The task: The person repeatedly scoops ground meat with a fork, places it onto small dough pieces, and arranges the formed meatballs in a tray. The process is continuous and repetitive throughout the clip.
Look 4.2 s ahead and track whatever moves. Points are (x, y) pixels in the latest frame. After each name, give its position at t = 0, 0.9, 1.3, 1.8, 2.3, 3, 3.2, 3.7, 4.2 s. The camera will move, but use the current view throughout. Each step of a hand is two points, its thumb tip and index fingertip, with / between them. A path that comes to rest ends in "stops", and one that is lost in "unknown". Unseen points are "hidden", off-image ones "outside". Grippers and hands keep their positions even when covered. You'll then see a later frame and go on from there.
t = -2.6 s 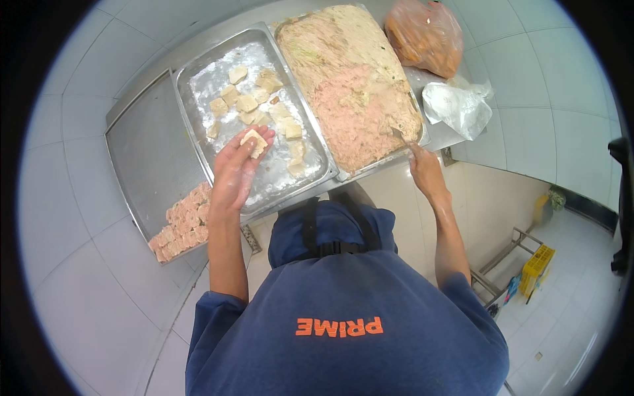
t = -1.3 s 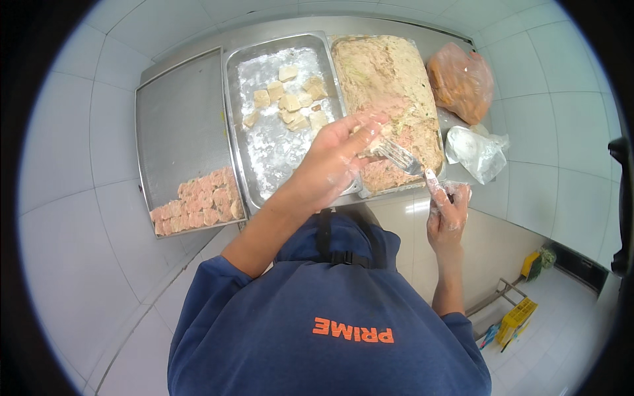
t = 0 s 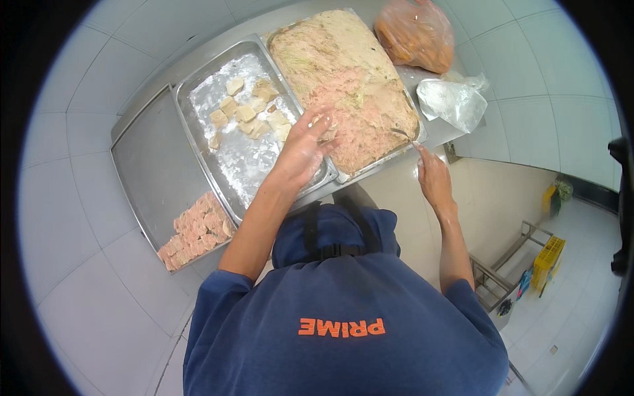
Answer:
metal fork: (406, 138) (394, 144) (375, 159) (377, 165) (367, 154) (355, 131) (348, 140) (350, 141) (337, 154)
small dough piece: (325, 129) (332, 138) (336, 142) (312, 154) (319, 155) (305, 144) (299, 141) (293, 150) (269, 179)
left hand: (329, 117)/(334, 112) (328, 125)/(334, 115) (325, 126)/(348, 116) (299, 113)/(330, 140) (311, 113)/(343, 147) (293, 118)/(313, 111) (280, 117)/(305, 111) (275, 108)/(305, 128) (262, 127)/(294, 169)
right hand: (422, 163)/(417, 145) (413, 183)/(402, 158) (408, 186)/(393, 164) (409, 186)/(391, 171) (410, 173)/(391, 158) (401, 169)/(378, 145) (389, 177)/(367, 153) (393, 174)/(371, 153) (387, 163)/(357, 152)

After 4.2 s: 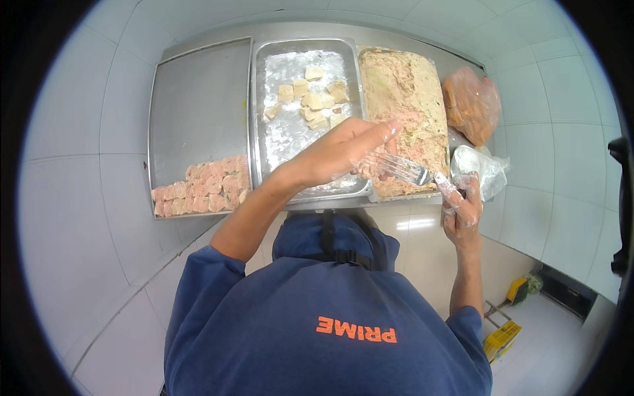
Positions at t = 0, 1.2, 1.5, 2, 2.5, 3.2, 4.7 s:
metal fork: (411, 172) (418, 152) (442, 155) (483, 172) (454, 151) (432, 153) (402, 195)
small dough piece: (371, 164) (181, 167) stops
small dough piece: (340, 126) (340, 126) (340, 126) (316, 149) (320, 147) (356, 158) (382, 198)
left hand: (392, 121)/(388, 167) (210, 153)/(201, 140) (338, 148)/(328, 140) (319, 152)/(309, 144) (314, 154)/(310, 142) (349, 153)/(347, 142) (389, 155)/(401, 191)
right hand: (442, 195)/(432, 177) (422, 198)/(425, 173) (441, 202)/(447, 178) (475, 204)/(481, 186) (457, 180)/(458, 163) (435, 165)/(432, 154) (437, 223)/(428, 207)

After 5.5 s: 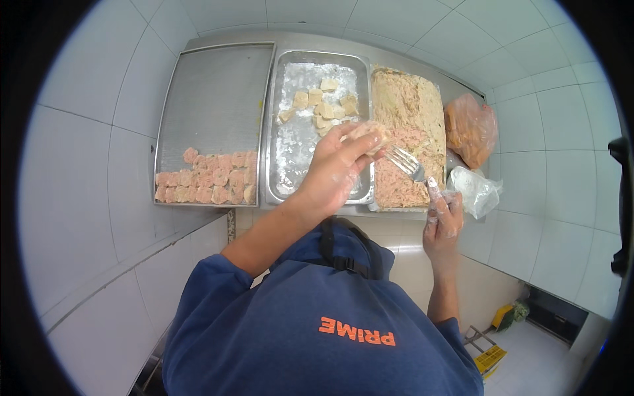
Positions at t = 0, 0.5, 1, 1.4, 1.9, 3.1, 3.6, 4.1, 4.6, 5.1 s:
metal fork: (412, 168) (402, 172) (405, 175) (402, 175) (389, 160) (436, 168) (461, 182) (442, 164) (438, 168) (428, 183)
small dough piece: (369, 138) (383, 147) (380, 155) (356, 165) (302, 151) hidden (178, 164) stops
small dough piece: (325, 128) (325, 128) (325, 128) (325, 128) (325, 128) (325, 128) (318, 118) (330, 118) (357, 123) (435, 156)
left hand: (369, 132)/(372, 124) (377, 125)/(393, 124) (385, 126)/(400, 145) (382, 128)/(381, 162) (322, 129)/(325, 139) (201, 142)/(203, 131) (321, 121)/(310, 117) (316, 107)/(315, 103) (347, 116)/(347, 110) (430, 140)/(444, 141)
right hand: (432, 210)/(427, 184) (417, 217)/(415, 189) (427, 211)/(421, 190) (433, 200)/(423, 182) (426, 186)/(411, 169) (441, 209)/(442, 185) (462, 222)/(467, 201) (442, 177)/(439, 175) (446, 192)/(444, 176) (435, 221)/(438, 193)

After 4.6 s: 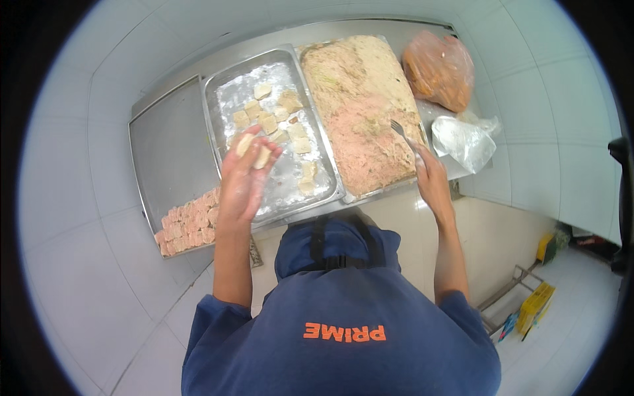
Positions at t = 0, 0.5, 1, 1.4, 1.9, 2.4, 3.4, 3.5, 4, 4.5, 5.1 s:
metal fork: (403, 136) (374, 173) (360, 181) (365, 186) (377, 171) (356, 166) (372, 183) (360, 185) (345, 175) (369, 151) (368, 155)
small dough piece: (254, 151) (321, 171) (278, 179) (295, 206) (276, 194) (286, 185) (282, 203) (293, 205) (256, 204) (148, 211) (158, 223)
left hand: (255, 139)/(262, 126) (318, 148)/(355, 129) (289, 147)/(321, 130) (312, 150)/(337, 187) (291, 137)/(323, 143) (301, 153)/(309, 136) (299, 157)/(329, 164) (307, 162)/(336, 179) (271, 166)/(296, 171) (154, 209)/(144, 204) (163, 198)/(154, 188)
right hand: (421, 161)/(414, 142) (399, 212)/(387, 184) (394, 216)/(377, 195) (417, 201)/(397, 188) (421, 198)/(401, 181) (392, 212)/(377, 186) (411, 210)/(393, 195) (409, 209)/(390, 194) (392, 197)/(368, 182) (397, 191)/(388, 168) (395, 199)/(383, 173)

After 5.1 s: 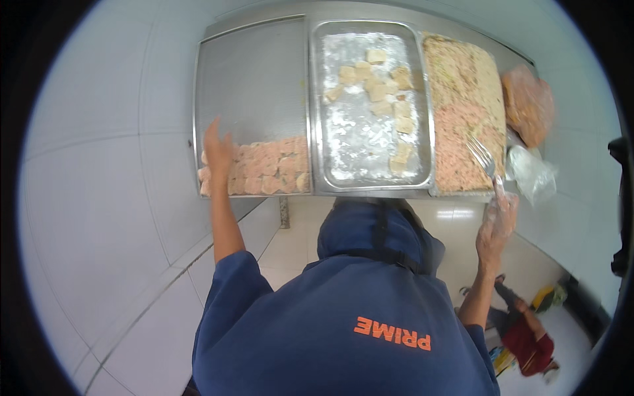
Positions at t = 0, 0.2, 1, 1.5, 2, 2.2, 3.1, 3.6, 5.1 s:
metal fork: (485, 161) (487, 166) (501, 144) (492, 142) (501, 179) (494, 179) (491, 186) (496, 167) (478, 170)
small dough piece: (376, 92) (376, 92) (384, 108) (384, 131) (508, 164) (500, 157) (489, 183) (473, 134) (416, 152)
left hand: (226, 130)/(218, 117) (340, 105)/(340, 95) (385, 106)/(384, 98) (386, 121)/(391, 113) (500, 146)/(512, 138) (497, 143)/(508, 133) (502, 147)/(492, 176) (467, 126)/(466, 114) (429, 126)/(427, 135)
right hand: (494, 208)/(495, 183) (494, 211)/(497, 187) (501, 157)/(501, 147) (496, 160)/(494, 147) (500, 220)/(507, 195) (494, 223)/(503, 196) (513, 216)/(511, 200) (507, 212)/(510, 189) (503, 205)/(498, 186)

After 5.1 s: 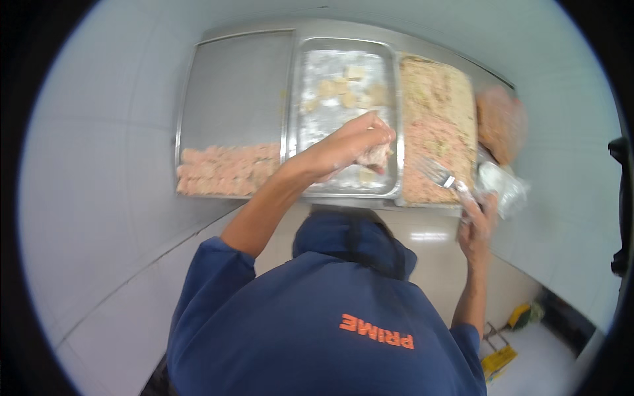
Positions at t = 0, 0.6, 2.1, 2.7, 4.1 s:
metal fork: (440, 175) (449, 165) (478, 159) (463, 157) (453, 184)
small dough piece: (374, 151) (270, 128) hidden (277, 132) (277, 132)
small dough piece: (308, 105) (308, 105) (333, 89) (365, 120) (430, 180)
left hand: (390, 130)/(390, 141) (272, 129)/(266, 121) (336, 91)/(326, 83) (361, 115)/(362, 109) (444, 152)/(447, 175)
right hand: (466, 209)/(459, 189) (463, 204)/(463, 178) (480, 178)/(479, 170) (467, 171)/(467, 160) (481, 214)/(475, 193)

